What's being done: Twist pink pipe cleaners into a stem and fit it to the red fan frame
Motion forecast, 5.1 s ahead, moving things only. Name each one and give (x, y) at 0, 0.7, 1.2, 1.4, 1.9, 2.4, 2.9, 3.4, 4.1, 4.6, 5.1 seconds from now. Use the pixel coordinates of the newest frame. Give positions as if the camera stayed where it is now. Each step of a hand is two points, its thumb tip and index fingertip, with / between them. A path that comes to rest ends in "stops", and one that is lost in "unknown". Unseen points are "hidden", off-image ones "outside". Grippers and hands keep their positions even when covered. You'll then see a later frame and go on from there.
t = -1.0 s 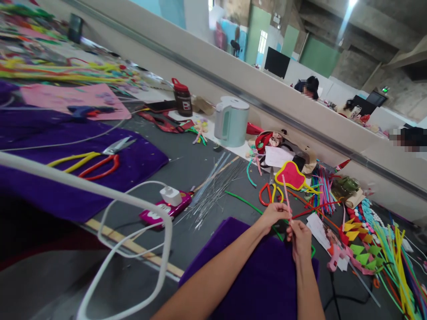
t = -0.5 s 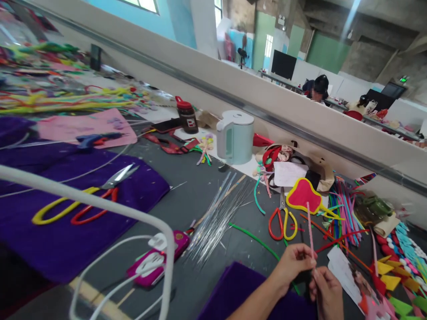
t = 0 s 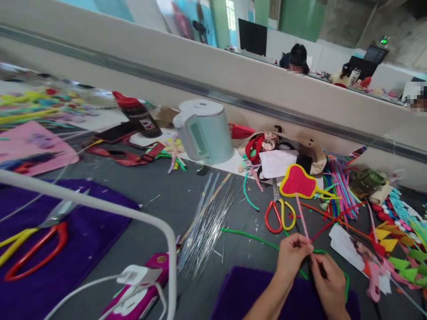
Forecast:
pink-wrapped wire stem: (306, 229) (308, 228) (307, 229) (305, 228) (308, 224) (302, 229) (296, 226) hidden hidden hidden hidden
left hand: (316, 248)/(312, 246) (322, 251)/(315, 246) (320, 249)/(313, 246) (318, 248)/(311, 244) (321, 251)/(316, 244) (317, 248)/(308, 246) (309, 238)/(301, 234) (315, 244)/(313, 237) (314, 244)/(313, 243) (314, 247)/(314, 249) (314, 247)/(314, 249)
right hand: (312, 262)/(310, 263) (317, 259)/(314, 264) (319, 259)/(315, 257) (316, 257)/(312, 255) (317, 255)/(314, 258) (316, 261)/(309, 260) (323, 290)/(318, 285) (335, 239)/(334, 236) (343, 177)/(342, 179) (347, 162)/(344, 161) (349, 158)/(346, 158)

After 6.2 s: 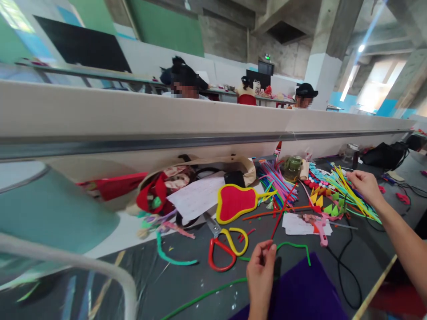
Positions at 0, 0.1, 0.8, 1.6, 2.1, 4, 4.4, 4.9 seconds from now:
long pink pipe cleaner: hidden hidden hidden hidden hidden hidden (277, 183) (242, 216)
left hand: (276, 245)/(273, 244) (278, 245)/(274, 244) (284, 250)/(282, 243) (279, 250)/(280, 245) (283, 251)/(282, 245) (261, 250)/(275, 257) (250, 247)/(245, 239) (258, 250)/(263, 254)
right hand: (346, 176)/(348, 184) (347, 183)/(349, 188) (307, 201)/(311, 202) (309, 196)/(312, 194) (332, 197)/(338, 206) (266, 159)/(267, 157) (280, 210)/(279, 197) (267, 295)/(257, 274)

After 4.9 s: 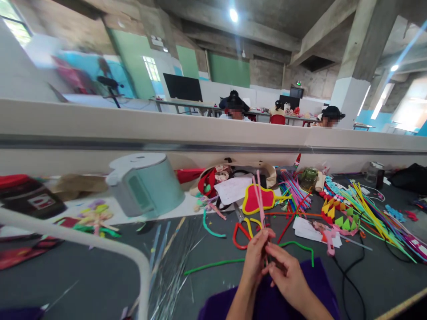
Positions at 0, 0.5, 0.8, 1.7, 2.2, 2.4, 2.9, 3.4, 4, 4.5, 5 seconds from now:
pink-wrapped wire stem: (262, 220) (274, 228) (267, 211) (277, 220) (269, 222) (263, 225) (262, 226) (256, 226) (258, 226) (266, 226) (268, 227)
long pink pipe cleaner: (261, 203) (275, 212) (309, 211) (281, 228) (277, 230) (294, 219) (307, 215) (310, 218) (302, 211) (309, 209) (308, 206)
left hand: (269, 232)/(272, 238) (274, 236)/(275, 250) (275, 234)/(278, 245) (282, 237)/(280, 231) (280, 239)/(278, 231) (273, 235)/(273, 232) (270, 231)/(270, 231) (267, 231)/(268, 230) (268, 233)/(272, 231) (273, 234)/(278, 231) (276, 235)/(276, 230)
right hand: (271, 266)/(266, 249) (279, 223)/(277, 228) (310, 211)/(307, 213) (279, 230)/(277, 234) (277, 231)/(274, 233) (289, 220)/(289, 222) (290, 220)/(291, 219) (292, 218)/(292, 218) (285, 223)/(288, 217) (285, 224)/(288, 219) (279, 233)/(280, 231)

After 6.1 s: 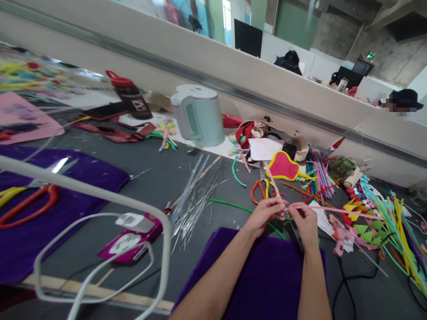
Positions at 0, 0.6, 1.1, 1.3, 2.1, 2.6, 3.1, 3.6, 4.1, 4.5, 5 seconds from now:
pink-wrapped wire stem: (278, 194) (278, 197) (279, 196) (277, 197) (267, 200) (269, 200) (260, 218) (277, 235) stops
long pink pipe cleaner: (334, 210) (304, 178) (286, 180) (290, 179) (323, 229) (324, 229) (326, 216) (333, 203) (336, 204) (334, 198) (334, 199)
left hand: (286, 206)/(288, 204) (285, 208)/(286, 206) (291, 215)/(287, 212) (291, 216)/(288, 213) (282, 204)/(281, 203) (283, 205)/(283, 203) (285, 204)/(289, 205) (294, 214)/(295, 215) stops
right hand: (290, 208)/(289, 209) (290, 210)/(291, 204) (287, 211)/(287, 205) (291, 210)/(291, 209) (289, 209)/(292, 207) (289, 208)/(290, 207) (299, 206)/(298, 208) stops

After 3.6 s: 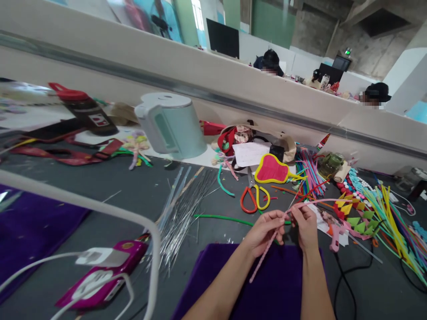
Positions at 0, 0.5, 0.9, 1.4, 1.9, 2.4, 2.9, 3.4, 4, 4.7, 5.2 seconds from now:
pink-wrapped wire stem: (270, 244) (269, 248) (268, 249) (269, 245) (269, 246) (265, 243) (265, 245) (264, 246) (263, 247) (269, 246) (271, 255)
long pink pipe cleaner: (324, 201) (326, 202) (325, 196) (324, 197) (325, 199) (327, 205) (328, 206) (324, 202) (323, 203) (320, 204) (311, 207)
left hand: (286, 219)/(287, 219) (285, 219)/(288, 220) (286, 218)/(288, 221) (285, 219)/(286, 219) (286, 219)/(281, 218) (286, 219)/(280, 218) (285, 219)/(282, 216) (285, 219)/(282, 217) (285, 217)/(280, 219) (284, 216)/(281, 222) (284, 224)/(281, 231)
right hand: (293, 208)/(292, 210) (293, 207)/(291, 210) (292, 209)/(290, 212) (293, 209)/(291, 212) (292, 209)/(291, 211) (288, 210)/(286, 212) (288, 210)/(286, 214) (288, 210)/(286, 214) (286, 210)/(285, 213) (285, 214)/(286, 216) (284, 221)/(285, 223)

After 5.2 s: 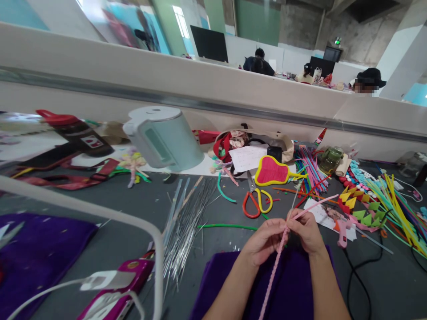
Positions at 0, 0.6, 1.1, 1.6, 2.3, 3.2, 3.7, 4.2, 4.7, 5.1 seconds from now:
pink-wrapped wire stem: (277, 260) (276, 261) (276, 263) (275, 265) (275, 266) (275, 264) (275, 264) (272, 262) (271, 260) (265, 277)
long pink pipe cleaner: (314, 206) (322, 202) (319, 203) (319, 205) (319, 201) (320, 200) (319, 200) (319, 199) (318, 200) (326, 203)

